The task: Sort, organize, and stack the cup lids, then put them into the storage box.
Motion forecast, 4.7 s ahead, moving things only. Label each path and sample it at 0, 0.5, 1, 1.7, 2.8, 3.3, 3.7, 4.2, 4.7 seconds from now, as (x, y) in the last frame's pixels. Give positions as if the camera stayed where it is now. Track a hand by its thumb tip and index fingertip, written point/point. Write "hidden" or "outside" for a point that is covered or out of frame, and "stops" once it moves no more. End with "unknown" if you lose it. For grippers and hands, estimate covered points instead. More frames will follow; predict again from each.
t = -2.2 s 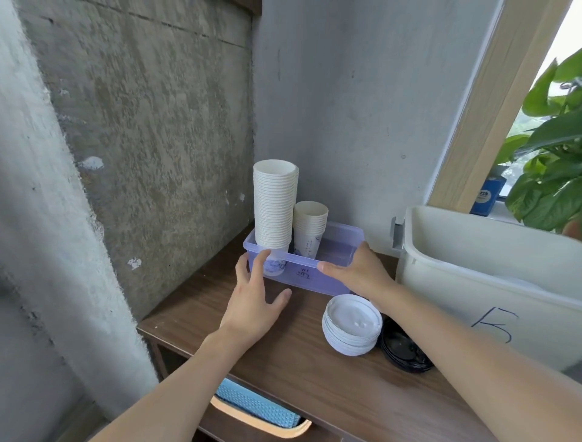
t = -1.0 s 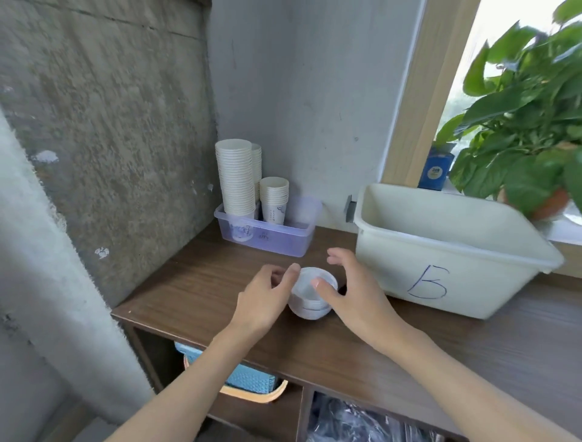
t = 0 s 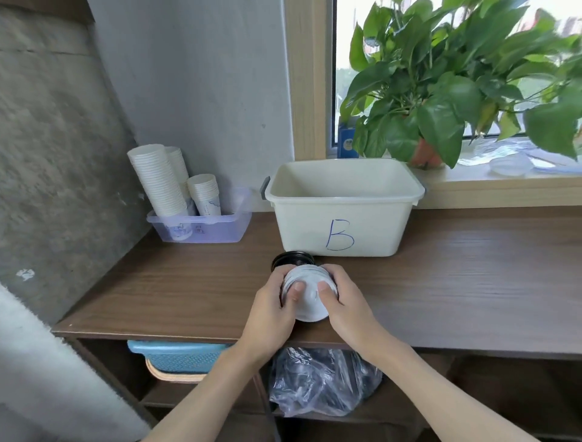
stack of white cup lids: (308, 292) (302, 287) (289, 284) (293, 289) (292, 290) (290, 286) (292, 286) (293, 288) (293, 294)
left hand: (302, 278)/(305, 270) (302, 276)/(300, 270) (287, 275)/(286, 272) (283, 283)/(290, 275) (282, 279)/(284, 281) (282, 275)/(285, 274) (282, 277)/(289, 266) (286, 276)/(290, 272) (291, 271)/(291, 279)
right hand: (321, 281)/(313, 269) (310, 276)/(303, 265) (295, 276)/(291, 264) (300, 285)/(293, 269) (297, 279)/(293, 268) (291, 276)/(291, 266) (299, 277)/(299, 268) (294, 276)/(294, 267) (294, 279)/(292, 276)

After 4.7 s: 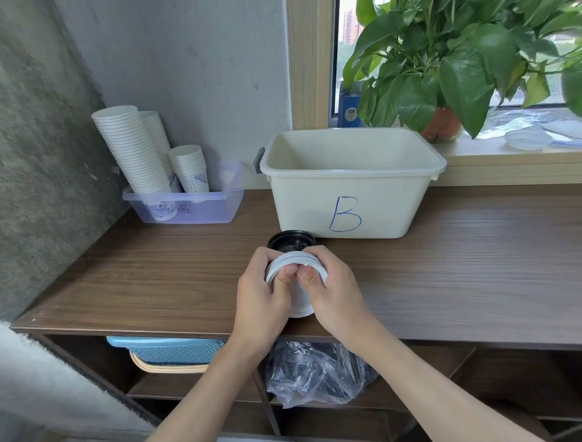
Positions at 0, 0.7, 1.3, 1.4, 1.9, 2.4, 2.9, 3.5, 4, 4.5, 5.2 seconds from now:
stack of white cup lids: (296, 283) (289, 275) (295, 285) (295, 284) (296, 280) (288, 275) (295, 283) (277, 253) (282, 179) (284, 169) (284, 174)
white cup lid: hidden hidden hidden hidden hidden hidden hidden hidden (369, 166) (369, 166) (347, 143)
left hand: (294, 256)/(293, 266) (274, 256)/(280, 261) (291, 265)/(287, 268) (286, 263)/(286, 268) (294, 261)/(295, 247) (278, 254)/(279, 258) (291, 263)/(294, 259) (276, 226)/(276, 227) (280, 153)/(278, 161) (285, 136)/(282, 161) (281, 145)/(282, 161)
right hand: (296, 265)/(293, 261) (295, 256)/(290, 258) (300, 271)/(290, 263) (297, 265)/(289, 263) (305, 260)/(297, 253) (295, 257)/(289, 254) (300, 266)/(297, 268) (296, 235)/(283, 237) (345, 132)/(343, 135) (343, 181)/(345, 161) (334, 165)/(341, 150)

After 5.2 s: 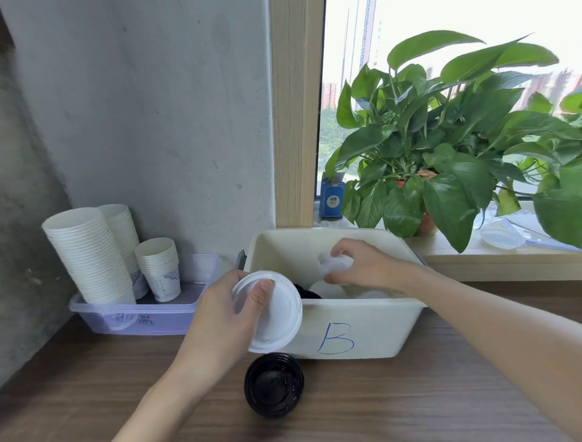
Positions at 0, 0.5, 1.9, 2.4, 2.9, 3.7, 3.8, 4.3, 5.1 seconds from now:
stack of white cup lids: (268, 311) (223, 407) outside outside outside outside outside (215, 428) (263, 373)
white cup lid: (336, 263) outside outside outside outside outside outside outside (268, 436)
cream plastic bin marked B: (336, 295) (336, 295) (336, 295) (336, 295) (336, 295) (336, 295) (336, 295) (336, 295) (352, 330)
left hand: (265, 277)/(265, 292) (215, 373)/(224, 364) outside/(185, 423) outside/(201, 428) outside/(204, 426) outside/(195, 430) outside/(202, 425) (221, 425)/(213, 373) (265, 365)/(269, 332)
right hand: (321, 276)/(327, 255) outside/(245, 335) outside/(211, 418) outside outside/(213, 430) outside/(216, 439) outside/(219, 437) (277, 391)/(282, 362) (374, 341)/(370, 339)

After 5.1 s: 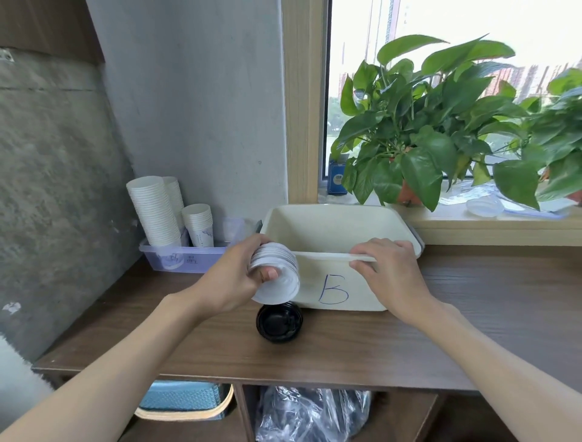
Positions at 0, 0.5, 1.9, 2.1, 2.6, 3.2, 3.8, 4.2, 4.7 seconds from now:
stack of white cup lids: (275, 272) (267, 244) (284, 220) (280, 218) (270, 213) (270, 213) (269, 202) (259, 202) (265, 229)
white cup lid: (276, 279) (269, 249) (287, 224) (283, 222) (274, 216) (274, 216) (273, 205) (264, 206) (271, 233)
stack of white lids with black top lid: hidden hidden (304, 280) (304, 280) (301, 280) (305, 275) (324, 228) (344, 239) (344, 340)
black cup lid: hidden hidden (291, 255) (291, 255) (291, 255) (290, 244) (319, 184) (360, 185) (382, 306)
left hand: (276, 267)/(279, 248) (273, 232)/(266, 217) (284, 212)/(273, 201) (279, 209)/(267, 199) (269, 206)/(257, 197) (270, 206)/(256, 196) (268, 196)/(253, 187) (257, 196)/(240, 185) (262, 222)/(241, 209)
right hand: (351, 260)/(349, 259) (337, 247)/(339, 252) (290, 280)/(282, 247) (292, 278)/(289, 244) (294, 283)/(285, 250) (301, 280)/(303, 253) (319, 226)/(327, 204) (337, 246)/(360, 215) (336, 351)/(363, 317)

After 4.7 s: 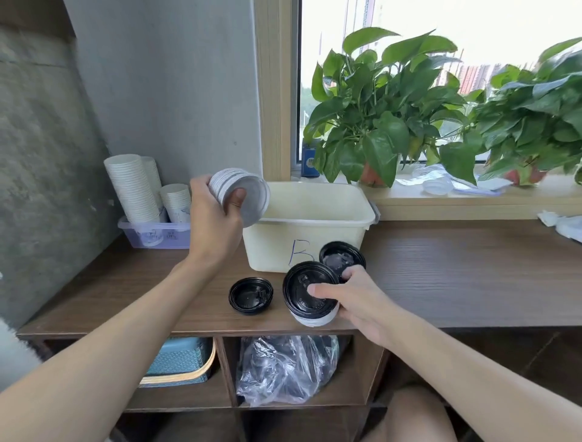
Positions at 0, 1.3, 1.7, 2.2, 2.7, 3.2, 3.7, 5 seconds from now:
stack of white cup lids: (240, 196) (265, 195) (262, 184) (268, 198) (268, 196) (252, 176) (223, 258) (189, 289)
white cup lid: (246, 200) (269, 198) (265, 187) (270, 200) (270, 199) (254, 178) (224, 253) hidden
black cup lid: (342, 261) (357, 276) (366, 284) stops
small stack of white cup lids: (296, 203) (296, 203) (296, 203) (296, 203) (291, 205) (286, 146) (176, 160) (153, 277)
left hand: (237, 189)/(218, 178) (263, 188)/(246, 177) (260, 175)/(246, 167) (269, 187)/(261, 180) (268, 187)/(261, 181) (250, 162)/(244, 154) (221, 234)/(230, 229) (181, 277)/(186, 269)
right hand: (301, 294)/(327, 273) (331, 258)/(356, 251) (320, 202)/(327, 195) (293, 217)/(301, 208) (292, 242)/(292, 222) (291, 182)/(294, 160) (237, 243)/(261, 207) (195, 274)/(202, 273)

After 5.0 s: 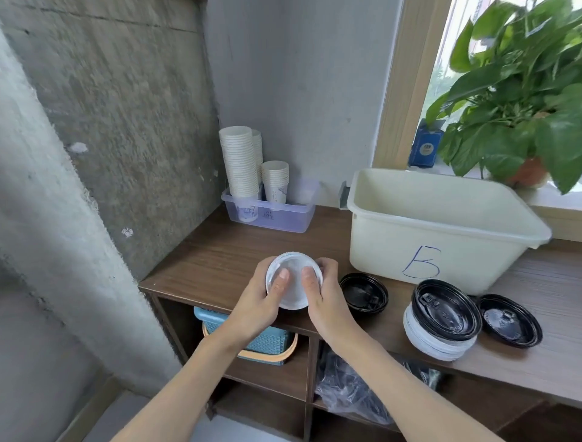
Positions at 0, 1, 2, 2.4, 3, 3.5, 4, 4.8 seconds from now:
left hand: (288, 267)/(290, 258) (274, 254)/(288, 252) (292, 265)/(292, 252) (296, 266)/(291, 252) (293, 265)/(289, 257) (285, 270)/(283, 251) stops
right hand: (303, 266)/(306, 265) (296, 262)/(294, 252) (296, 266)/(298, 254) (300, 264)/(298, 252) (297, 261)/(298, 259) (291, 270)/(296, 254) (296, 273)/(300, 252) (288, 267)/(295, 246)

